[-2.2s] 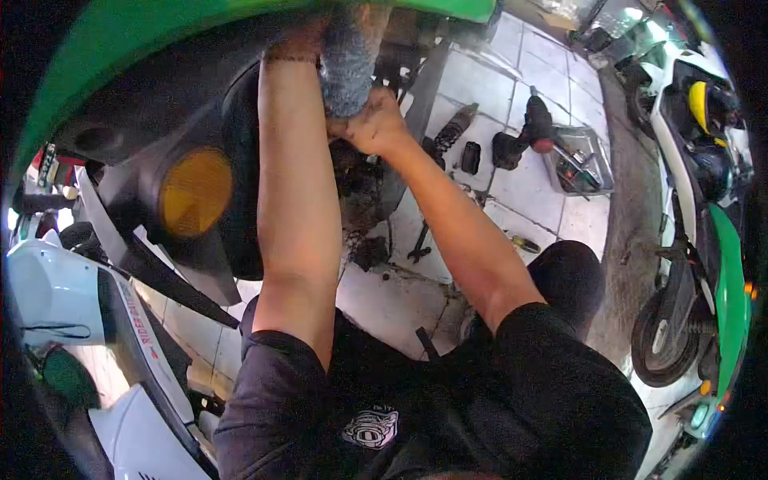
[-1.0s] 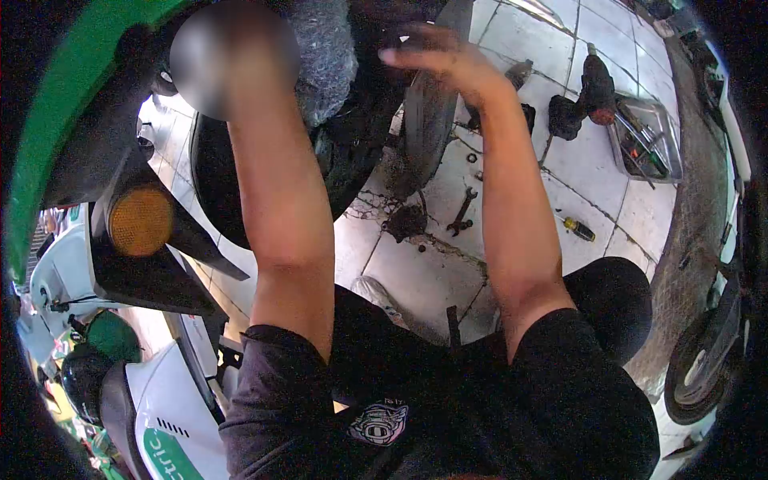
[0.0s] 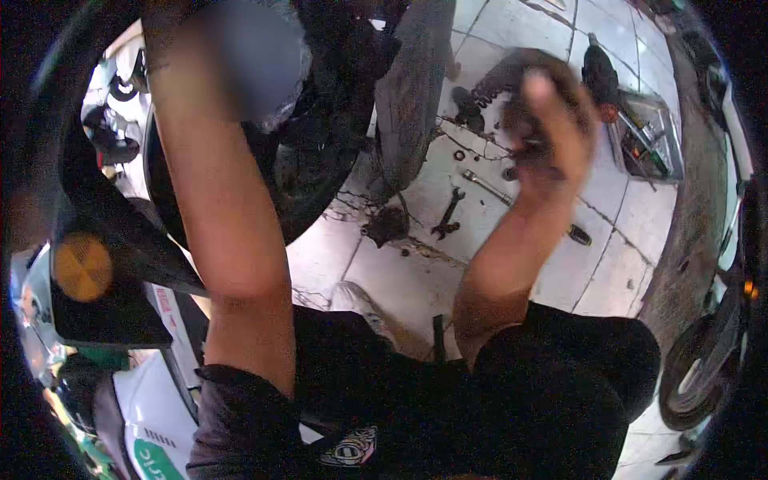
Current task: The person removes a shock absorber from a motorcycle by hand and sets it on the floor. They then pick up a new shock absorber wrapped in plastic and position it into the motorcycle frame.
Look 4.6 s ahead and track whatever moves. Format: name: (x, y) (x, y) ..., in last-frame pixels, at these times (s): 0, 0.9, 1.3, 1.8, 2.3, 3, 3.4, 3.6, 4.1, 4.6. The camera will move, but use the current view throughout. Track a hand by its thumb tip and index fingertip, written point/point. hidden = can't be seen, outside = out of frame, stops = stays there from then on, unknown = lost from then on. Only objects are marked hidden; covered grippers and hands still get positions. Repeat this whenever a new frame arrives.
bubble-wrapped shock absorber: (264, 66) (361, 104) (451, 121) (494, 103) (384, 157) (351, 263) (398, 278) (395, 272) (382, 279) (382, 279)
left hand: outside outside outside (571, 71)/(539, 29) (437, 153)/(408, 98) (357, 263)/(341, 204) (399, 278)/(385, 227) (393, 276)/(382, 227) (382, 282)/(371, 236) (380, 284)/(364, 233)
right hand: (529, 77)/(521, 63) (370, 205)/(393, 134) (430, 228)/(458, 147) (459, 217)/(485, 139) (420, 267)/(385, 212) unknown

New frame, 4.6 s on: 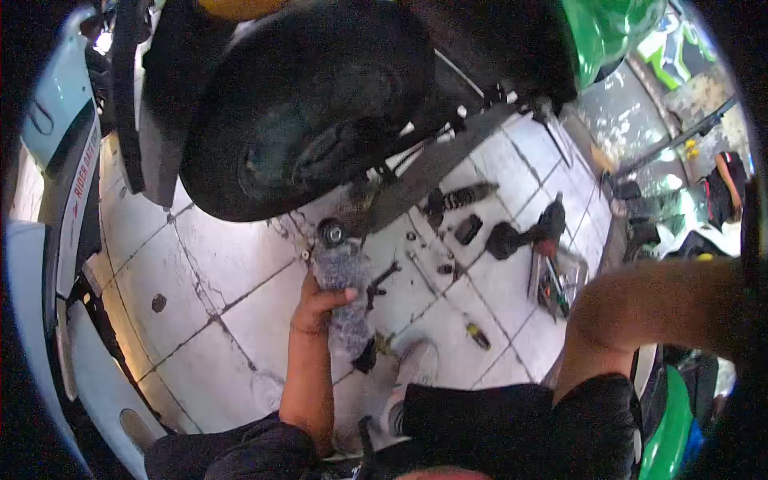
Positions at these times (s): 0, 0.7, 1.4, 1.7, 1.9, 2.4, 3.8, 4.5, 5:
bubble-wrapped shock absorber: (344, 294) (342, 287) (386, 216) (441, 130) (438, 135) (425, 100) (413, 70) (424, 69) (423, 67)
left hand: (348, 296)/(343, 247) (348, 286)/(338, 241) (406, 190)/(394, 143) (481, 109)/(420, 55) (473, 128)/(410, 71) (386, 173)/(365, 160) (375, 131)/(369, 128) (384, 116)/(374, 114) (374, 108)/(370, 116)

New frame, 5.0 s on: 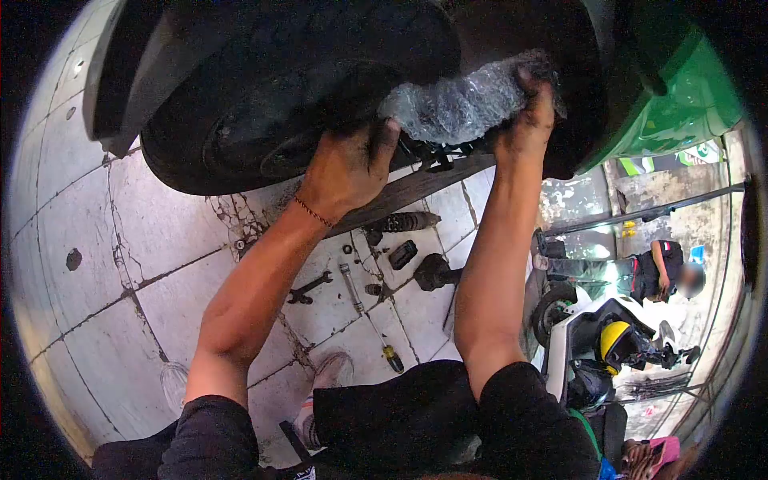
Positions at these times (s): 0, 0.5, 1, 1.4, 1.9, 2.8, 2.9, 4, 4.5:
bubble-wrapped shock absorber: (460, 104) (454, 99) (470, 97) (471, 102) (478, 109) (514, 87) (511, 87) (503, 109) (493, 114)
left hand: (398, 124)/(382, 128) (385, 107)/(371, 120) (384, 115)/(368, 131) (381, 128)/(382, 114) (401, 134)/(390, 150) (509, 126)/(499, 69) (508, 119)/(494, 67) (531, 84)/(539, 66) (520, 79)/(532, 63)
right hand: (528, 72)/(513, 59) (532, 73)/(512, 53) (575, 85)/(559, 53) (585, 95)/(567, 63) (592, 89)/(576, 57) (590, 86)/(580, 66) (590, 88)/(580, 69) (581, 103)/(577, 91) (574, 102)/(571, 90)

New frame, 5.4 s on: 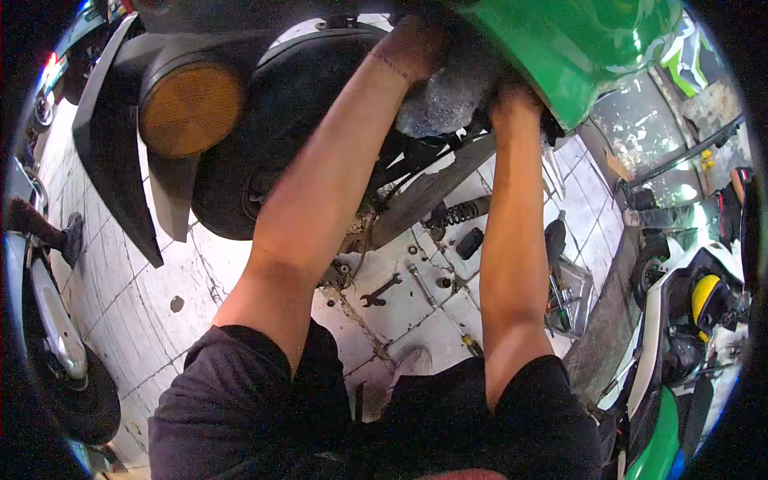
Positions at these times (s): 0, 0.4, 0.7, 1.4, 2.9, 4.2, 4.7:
bubble-wrapped shock absorber: (450, 86) (446, 81) (447, 75) (447, 88) (442, 106) (472, 113) (462, 112)
left hand: (438, 24)/(450, 14) (449, 21)/(450, 10) (450, 19)/(451, 8) (460, 22)/(459, 12) (461, 45)/(468, 31) (444, 111)/(480, 98) (424, 147)/(457, 129)
right hand: (511, 52)/(506, 36) (436, 86)/(422, 66) (440, 84)/(428, 68) (446, 69)/(430, 46) (424, 102)/(472, 71) (414, 142)/(470, 102) (421, 141)/(447, 109)

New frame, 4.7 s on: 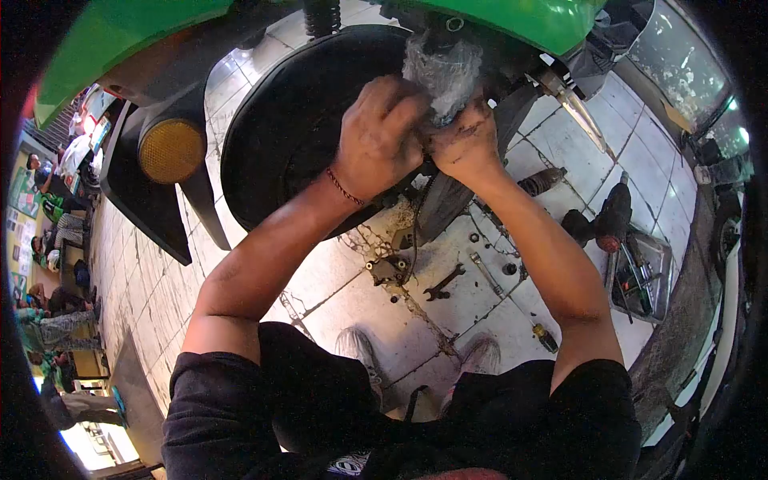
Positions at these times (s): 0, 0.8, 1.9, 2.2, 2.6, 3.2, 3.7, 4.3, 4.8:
bubble-wrapped shock absorber: (442, 78) (412, 85) (426, 87) (426, 85) (430, 89) (435, 85) (436, 88) (424, 95) (431, 88)
left hand: (406, 125)/(426, 97) (454, 100)/(393, 37) (454, 112)/(401, 39) (432, 100)/(402, 58) (422, 91)/(408, 67) (391, 100)/(397, 77) (393, 128)/(405, 102) (411, 65)/(397, 51) (383, 57)/(395, 41)
right hand: (418, 121)/(435, 81) (422, 79)/(436, 54) (460, 97)/(459, 84) (458, 78)/(454, 54) (471, 57)/(472, 60) (407, 126)/(449, 73) (423, 100)/(476, 48) (457, 83)/(459, 74) (452, 73)/(468, 62)

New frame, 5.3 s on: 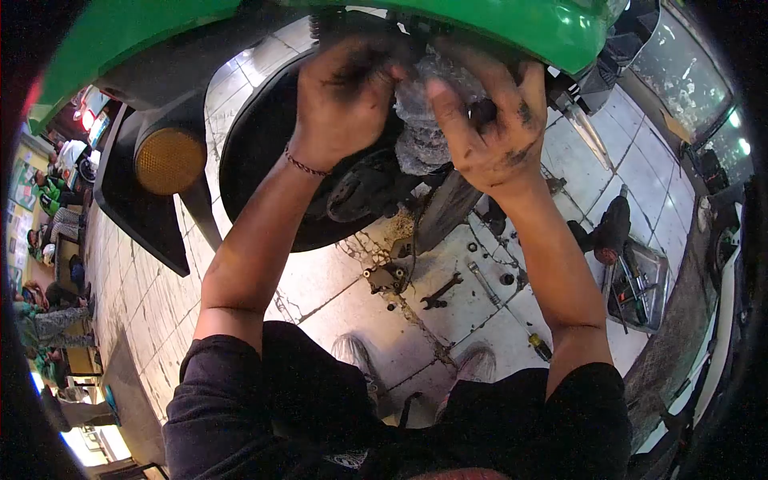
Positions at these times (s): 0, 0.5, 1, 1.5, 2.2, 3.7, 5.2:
bubble-wrapped shock absorber: (428, 108) (430, 115) (441, 99) (436, 98) (446, 106) (434, 78) hidden
left hand: (405, 64)/(404, 49) (416, 82)/(421, 82) (487, 109)/(439, 58) (458, 97)/(419, 45) (411, 64)/(432, 46) outside (388, 186)/(357, 139)
right hand: (437, 85)/(448, 56) (450, 95)/(451, 79) (472, 104)/(479, 92) (469, 119)/(477, 101) (418, 134)/(485, 85) (385, 112)/(423, 65) (421, 19)/(429, 30)

